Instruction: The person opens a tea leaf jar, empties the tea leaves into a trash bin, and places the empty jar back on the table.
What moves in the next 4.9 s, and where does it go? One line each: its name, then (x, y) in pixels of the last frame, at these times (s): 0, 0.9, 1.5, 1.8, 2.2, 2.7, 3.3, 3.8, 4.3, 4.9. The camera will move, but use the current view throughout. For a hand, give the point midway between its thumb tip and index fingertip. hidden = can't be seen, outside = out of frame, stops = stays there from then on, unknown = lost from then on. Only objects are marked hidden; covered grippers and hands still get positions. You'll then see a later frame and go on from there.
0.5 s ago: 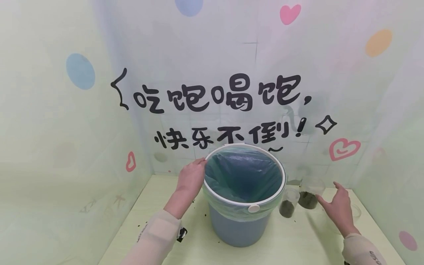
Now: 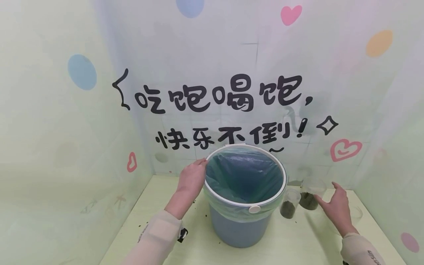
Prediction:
right hand: (319, 189) (317, 189) (315, 190) (316, 190) (313, 191) (311, 191) (310, 189) (306, 190) stops

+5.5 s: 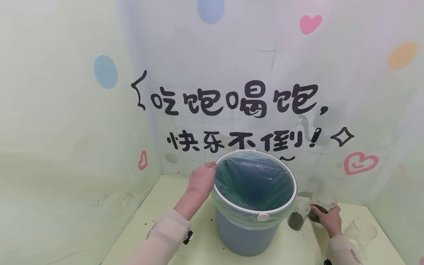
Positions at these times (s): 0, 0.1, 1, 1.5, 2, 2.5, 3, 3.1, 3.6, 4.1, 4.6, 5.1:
clear tea leaf jar: (322, 206) (322, 206) (324, 207) (325, 204) (325, 192) (326, 186) (326, 183) (325, 182) (322, 178) (319, 175) (317, 173) (312, 168)
clear plastic jar lid: (326, 196) (326, 196) (329, 197) (330, 193) (330, 182) (331, 174) (332, 171) (332, 170) (328, 166) (325, 162) (323, 160) (318, 154)
right hand: (318, 205) (319, 206) (322, 207) (322, 202) (321, 190) (322, 184) (322, 180) (321, 179) (316, 177) (313, 174) (313, 169) (307, 164)

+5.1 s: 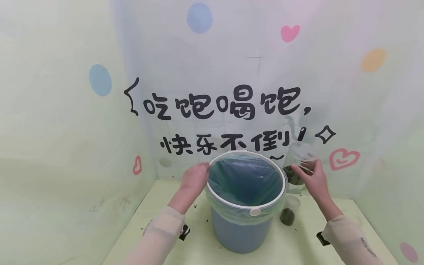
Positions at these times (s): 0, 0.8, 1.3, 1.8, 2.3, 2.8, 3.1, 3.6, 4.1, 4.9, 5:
clear tea leaf jar: (299, 164) (293, 151) (273, 155) (265, 159) (263, 163) (262, 165) (260, 166) (261, 167) stops
clear plastic jar lid: (303, 151) (294, 137) (265, 143) (256, 151) (253, 156) (252, 158) (250, 160) (249, 163) (246, 166) stops
left hand: (203, 169) (219, 150) (251, 145) (258, 151) (255, 153) (253, 155) (252, 153) (250, 159) (245, 159) (245, 162) (246, 164)
right hand: (294, 161) (287, 145) (263, 151) (253, 158) (251, 162) (251, 164) (249, 165) (251, 166) (250, 170) stops

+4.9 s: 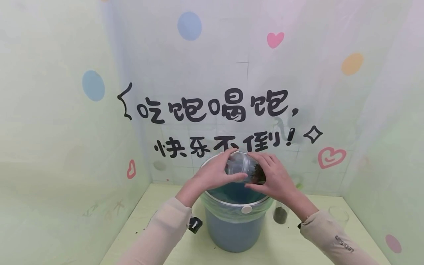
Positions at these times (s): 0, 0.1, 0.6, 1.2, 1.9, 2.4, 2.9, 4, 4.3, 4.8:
clear plastic jar lid: (236, 167) (236, 167) (237, 169) (237, 169) (236, 169) (237, 170) (236, 169) (219, 167) (212, 168) (195, 168)
left hand: (236, 162) (237, 164) (237, 167) (237, 170) (235, 163) (236, 170) (236, 168) (218, 163) (211, 164) (195, 164)

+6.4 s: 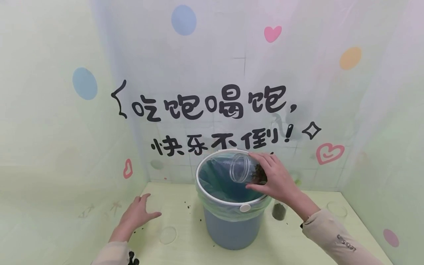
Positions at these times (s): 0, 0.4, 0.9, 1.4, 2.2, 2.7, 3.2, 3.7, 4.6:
clear tea leaf jar: (250, 169) (250, 169) (250, 169) (250, 169) (251, 168) (251, 168) (252, 168) (253, 168) (257, 164)
clear plastic jar lid: (150, 207) (148, 223) (150, 234) (151, 240) (150, 239) hidden hidden hidden hidden
left hand: (150, 203) (143, 220) (143, 233) (145, 240) (161, 197) (181, 169) (194, 167) (194, 173) unknown

